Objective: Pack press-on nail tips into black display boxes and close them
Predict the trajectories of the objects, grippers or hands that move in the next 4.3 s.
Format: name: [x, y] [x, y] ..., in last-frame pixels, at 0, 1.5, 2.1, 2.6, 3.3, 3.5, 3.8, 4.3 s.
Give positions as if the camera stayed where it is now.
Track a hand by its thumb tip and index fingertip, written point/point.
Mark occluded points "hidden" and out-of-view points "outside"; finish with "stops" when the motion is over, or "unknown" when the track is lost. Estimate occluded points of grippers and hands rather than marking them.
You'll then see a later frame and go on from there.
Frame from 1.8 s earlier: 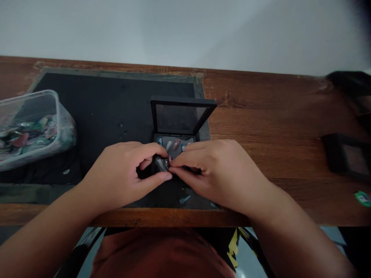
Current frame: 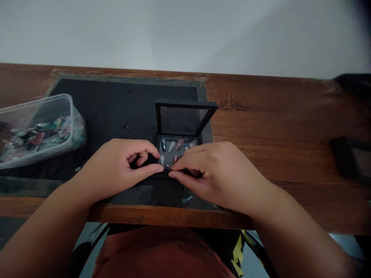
black hinged display box: [182, 139] [182, 139] [182, 139] [182, 139] [182, 139] [176, 144] [173, 156] [175, 159]
left hand: [159, 165]/[154, 162] [160, 165]/[161, 161] [159, 161]/[160, 156] [161, 167]/[159, 157] [158, 156]/[136, 143] [167, 183]/[146, 108] [168, 178]/[153, 116] [167, 173]/[159, 127]
right hand: [174, 170]/[174, 175] [175, 173]/[174, 182] [182, 170]/[175, 176] [191, 155]/[187, 157] [229, 81]/[218, 76] [206, 89]/[187, 110] [197, 126]/[200, 136] [194, 186]/[193, 164]

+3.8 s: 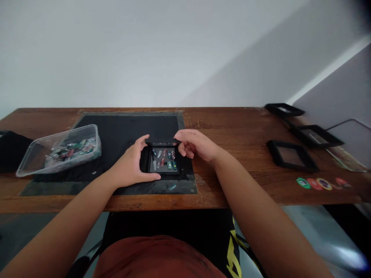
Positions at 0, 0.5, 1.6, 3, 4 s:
black hinged display box: [162, 158] [164, 160] [163, 158] [156, 151] [138, 154]
left hand: [160, 176]/[149, 135] [159, 171]/[153, 141] unknown
right hand: [172, 136]/[177, 143] [175, 174]/[175, 162] [170, 141]/[167, 133] [167, 155]/[162, 150] [168, 154]/[163, 150]

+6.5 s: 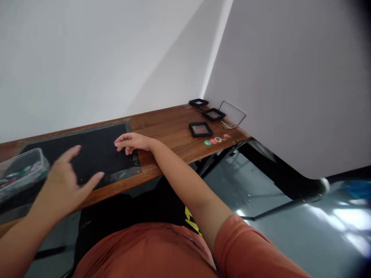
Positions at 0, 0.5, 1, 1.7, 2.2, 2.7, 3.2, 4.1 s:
black hinged display box: [201, 129] [201, 129] [196, 131] [105, 135] [112, 138] [111, 137] [110, 138] [114, 132]
left hand: [108, 174]/[90, 151] [128, 159]/[120, 144] [109, 147]/[102, 129] [111, 138]/[108, 135] [121, 143]/[116, 138] [118, 139]/[115, 140] [117, 145]/[114, 136] [106, 143]/[112, 138]
right hand: [113, 146]/[115, 146] [165, 141]/[159, 131] [190, 130]/[190, 127] [111, 145]/[105, 134] [119, 148]/[109, 138] [117, 145]/[108, 141] [117, 148]/[107, 124] unknown

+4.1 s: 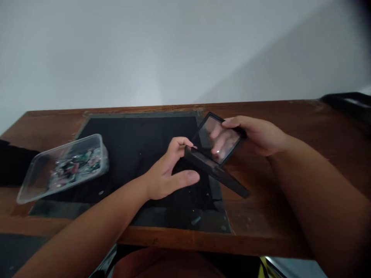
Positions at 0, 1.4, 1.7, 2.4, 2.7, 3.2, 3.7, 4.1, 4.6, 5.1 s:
black hinged display box: [217, 153] [196, 145] [198, 147] [198, 146] [198, 147] [198, 148] [197, 148] [199, 145] stops
clear plastic tub of nail tips: [68, 168] [89, 152] [95, 153] [111, 155] [93, 153] stops
pale pink nail tip: hidden hidden hidden hidden hidden hidden [163, 152] [183, 158] [193, 149] [196, 152]
glossy gray-green nail tip: hidden hidden hidden hidden hidden hidden hidden hidden [180, 155] [177, 143]
left hand: [196, 173]/[193, 147] [95, 156]/[90, 151] unknown

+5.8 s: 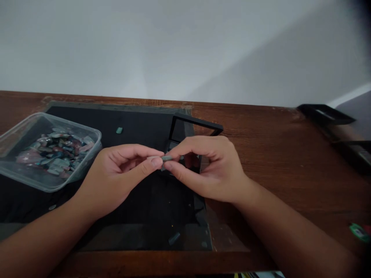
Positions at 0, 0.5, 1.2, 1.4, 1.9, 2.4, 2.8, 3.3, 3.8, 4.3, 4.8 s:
glossy gray-green nail tip: [166, 158] [175, 154] [180, 152] stops
pearly pointed nail tip: hidden hidden [161, 170] [161, 170] [160, 166] [163, 162] [159, 164] [156, 160] [157, 161] stops
left hand: [170, 161]/[168, 156] [159, 158]/[163, 151] [165, 168]/[165, 167] [164, 168]/[164, 166] [164, 165]/[165, 164] [161, 162]/[162, 159] [157, 161]/[156, 161] [155, 157]/[154, 158] [155, 159]/[155, 161] [154, 158]/[154, 160] [156, 161]/[156, 162]
right hand: [166, 166]/[166, 167] [169, 163]/[179, 160] [187, 154]/[191, 157] [187, 153]/[191, 158] [207, 153]/[212, 160] [219, 149]/[218, 152] [216, 147]/[214, 151] [194, 154]/[202, 156] [190, 155]/[188, 155] [192, 164]/[189, 164] [192, 159]/[188, 158]

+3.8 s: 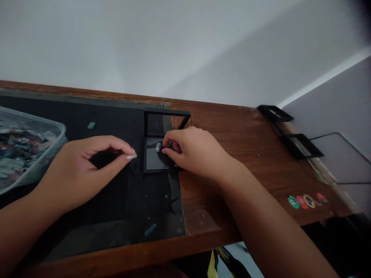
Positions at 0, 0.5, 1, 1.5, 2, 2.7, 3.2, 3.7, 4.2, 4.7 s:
pearly pointed nail tip: [132, 156] [131, 157] [133, 158] [137, 160] [137, 162] [139, 161] [142, 180] [152, 166] [159, 157] [164, 151]
left hand: [130, 154]/[131, 156] [129, 153]/[130, 155] [131, 155]/[132, 157] [134, 157]/[139, 157] [135, 158]/[142, 156] [137, 160]/[140, 163] [140, 170]/[139, 169] [145, 175]/[148, 173] [143, 178]/[143, 146] [139, 163]/[140, 155]
right hand: [167, 150]/[165, 149] [169, 157]/[167, 158] [169, 153]/[166, 152] [148, 157]/[150, 153] [137, 170]/[141, 169] [130, 173]/[141, 168] [139, 187]/[146, 184] [143, 175]/[148, 183] [139, 170]/[135, 174] [177, 147]/[172, 152]

